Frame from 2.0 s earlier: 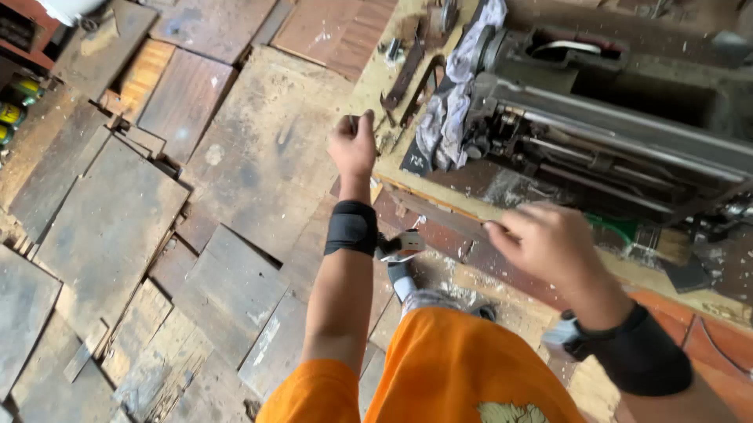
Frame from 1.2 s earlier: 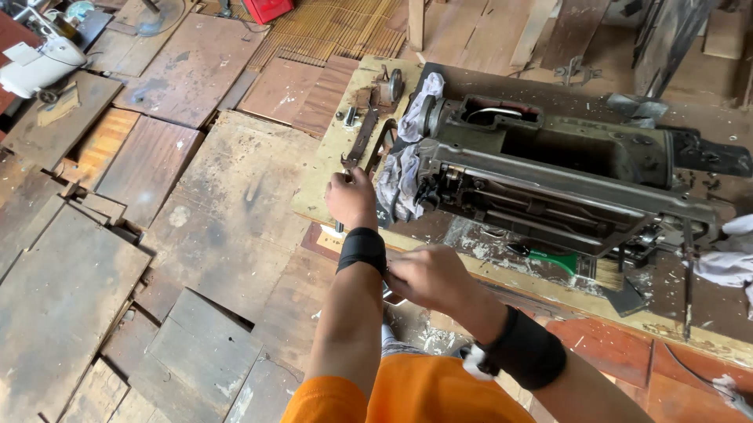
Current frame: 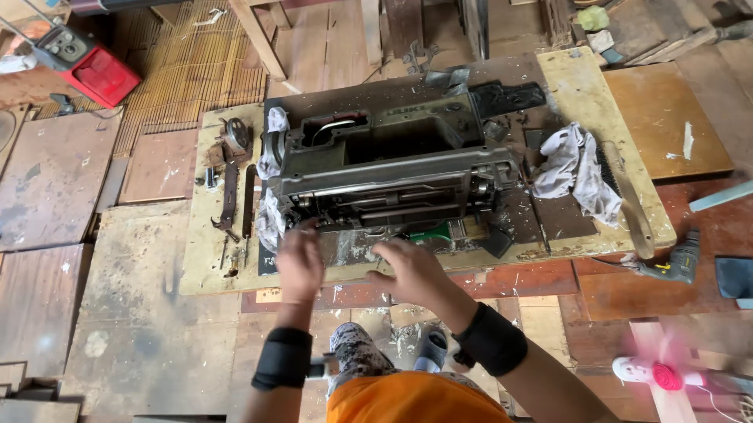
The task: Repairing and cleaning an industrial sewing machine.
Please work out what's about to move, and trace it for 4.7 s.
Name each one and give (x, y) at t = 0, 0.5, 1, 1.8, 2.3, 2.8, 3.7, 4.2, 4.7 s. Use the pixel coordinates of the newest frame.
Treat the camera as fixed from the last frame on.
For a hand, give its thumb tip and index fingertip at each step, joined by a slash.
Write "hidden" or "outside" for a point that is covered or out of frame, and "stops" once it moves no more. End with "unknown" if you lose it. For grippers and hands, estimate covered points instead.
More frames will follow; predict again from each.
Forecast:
JUKI sewing machine head: (388, 167) (388, 167) (388, 167) (361, 151) (357, 158) (379, 159) (377, 166) stops
black-handled screwdriver: hidden hidden (538, 211) (488, 169) (510, 149) (529, 132) (503, 164) (492, 174) (492, 174)
left hand: (307, 235)/(314, 229) (416, 270)/(419, 243) (266, 210)/(267, 202) (278, 139)/(275, 135) (305, 152)/(307, 147) (345, 146)/(340, 149) (297, 134)/(299, 135) (303, 141)/(300, 143) (292, 144)/(297, 136)
right hand: (366, 276)/(375, 257) (417, 279)/(418, 269) (531, 221)/(533, 233) (497, 185)/(500, 183) unknown

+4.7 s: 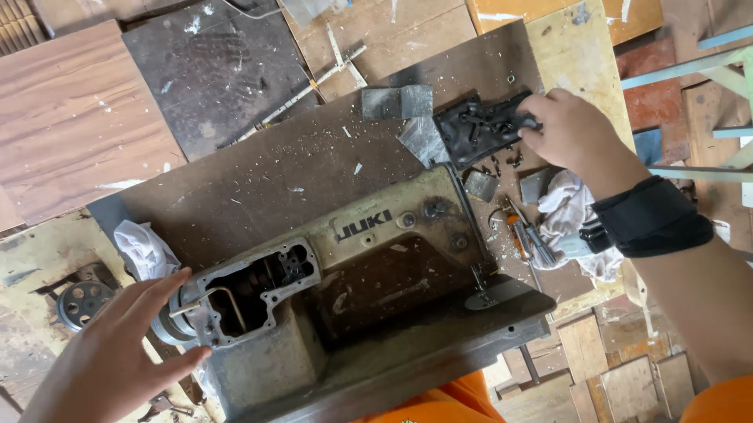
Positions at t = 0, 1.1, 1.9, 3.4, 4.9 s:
left hand: (208, 352)/(181, 276) (131, 359)/(114, 352) (251, 313)/(250, 306) (278, 267)/(283, 271) (293, 268)/(302, 257)
right hand: (524, 134)/(524, 111) (498, 140)/(518, 127) (291, 281)/(290, 268) (378, 215)/(382, 198) (311, 266)/(317, 260)

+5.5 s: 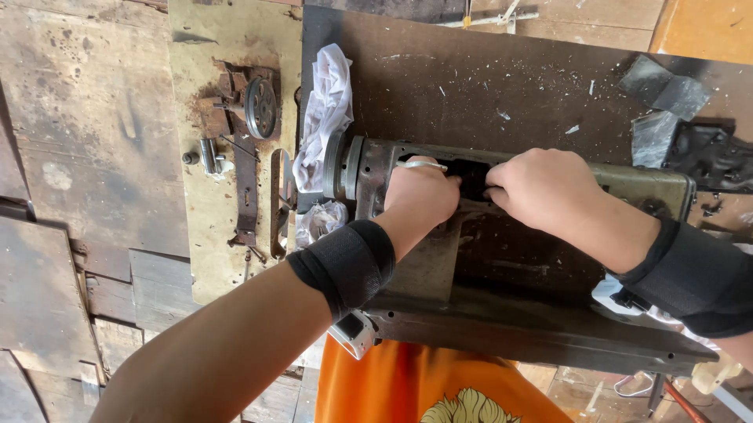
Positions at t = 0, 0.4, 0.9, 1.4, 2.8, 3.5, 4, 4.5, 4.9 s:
left hand: (455, 180)/(441, 187) (439, 189)/(443, 187) (459, 178)/(438, 192) (458, 175)/(446, 173) (451, 181)/(468, 171) (449, 185)/(467, 173) (444, 185)/(460, 172) (443, 185)/(460, 174) (445, 184)/(456, 178)
right hand: (494, 196)/(497, 192) (507, 196)/(505, 184) (519, 194)/(486, 169) (517, 194)/(490, 170) (520, 196)/(489, 177) (512, 197)/(490, 176) (513, 192)/(486, 176) (506, 196)/(489, 176) (511, 190)/(487, 172)

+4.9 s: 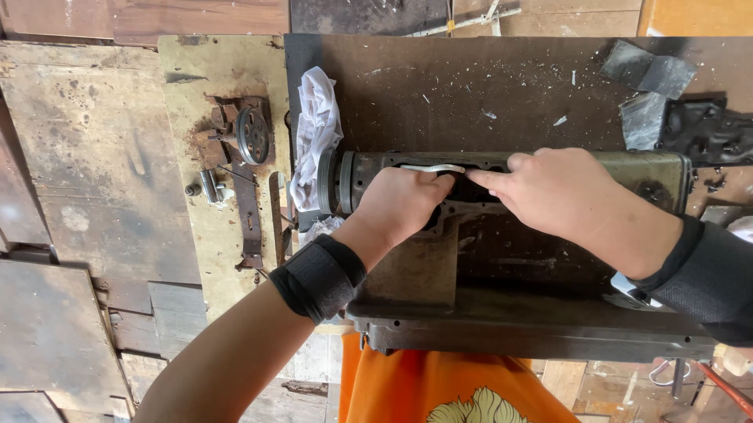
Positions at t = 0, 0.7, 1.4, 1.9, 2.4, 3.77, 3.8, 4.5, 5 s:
small black screw: hidden hidden hidden hidden hidden hidden hidden (588, 162) (476, 174)
left hand: (434, 189)/(444, 182) (461, 183)/(452, 180) (459, 182)/(456, 178) (460, 180)/(457, 185) (462, 179)/(450, 183) (452, 174)/(436, 182) (453, 173)/(438, 183) (458, 178)/(447, 184) (450, 176)/(444, 192)
right hand: (498, 190)/(473, 174) (505, 194)/(469, 173) (509, 190)/(476, 175) (511, 193)/(474, 171) (563, 178)/(541, 159) (673, 151)/(691, 148) (672, 151)/(690, 148) (590, 177)/(589, 159) (485, 186)/(481, 171)

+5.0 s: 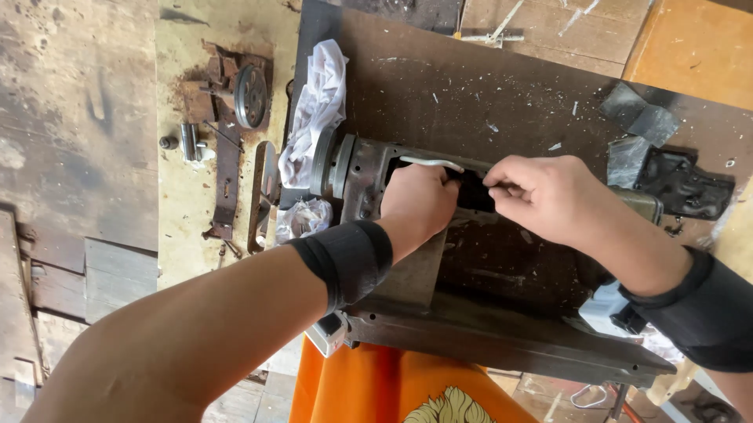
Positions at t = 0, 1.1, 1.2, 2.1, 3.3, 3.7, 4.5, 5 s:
small black screw: (487, 184) (471, 179) (469, 182) (472, 183) hidden hidden hidden hidden
left hand: (456, 183)/(447, 198) (463, 189)/(460, 189) (463, 190)/(460, 191) (470, 199)/(470, 179) (456, 180)/(445, 181) (456, 182)/(448, 181) (457, 179)/(452, 181) (461, 178)/(457, 182)
right hand: (495, 198)/(493, 183) (479, 192)/(482, 175) (477, 194)/(481, 176) (475, 190)/(481, 183) (494, 198)/(494, 198) (498, 200)/(488, 193) (503, 198)/(493, 192) (494, 191)/(491, 185)

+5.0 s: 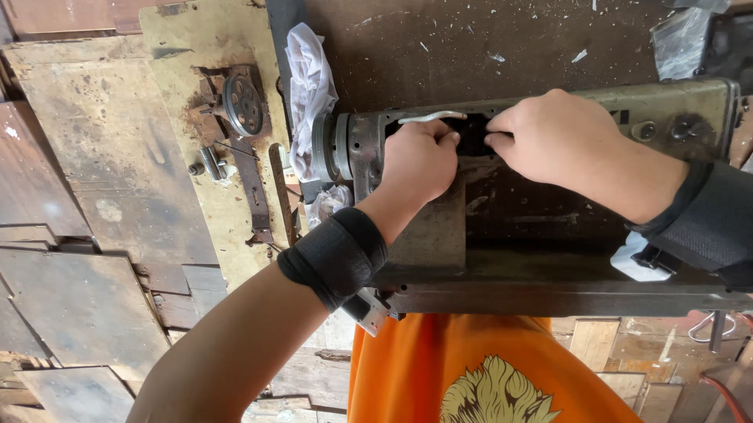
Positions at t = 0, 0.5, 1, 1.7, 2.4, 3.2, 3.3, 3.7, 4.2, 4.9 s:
black-handled screwdriver: hidden hidden hidden hidden hidden (726, 203) (722, 204) (739, 201) (750, 124) (484, 114)
left hand: (455, 136)/(455, 141) (453, 137)/(451, 140) (450, 138)/(454, 140) (452, 135)/(451, 146) (452, 136)/(452, 144) (444, 142)/(428, 140) (443, 143)/(426, 139) (445, 131)/(433, 126) (454, 134)/(449, 136) (455, 132)/(454, 139)
right hand: (494, 141)/(492, 134) (491, 141)/(488, 132) (496, 144)/(470, 125) (500, 144)/(467, 123) (512, 127)/(485, 114) (735, 229)/(749, 218) (721, 221)/(740, 213) (746, 227)/outside outside (523, 129)/(519, 108)

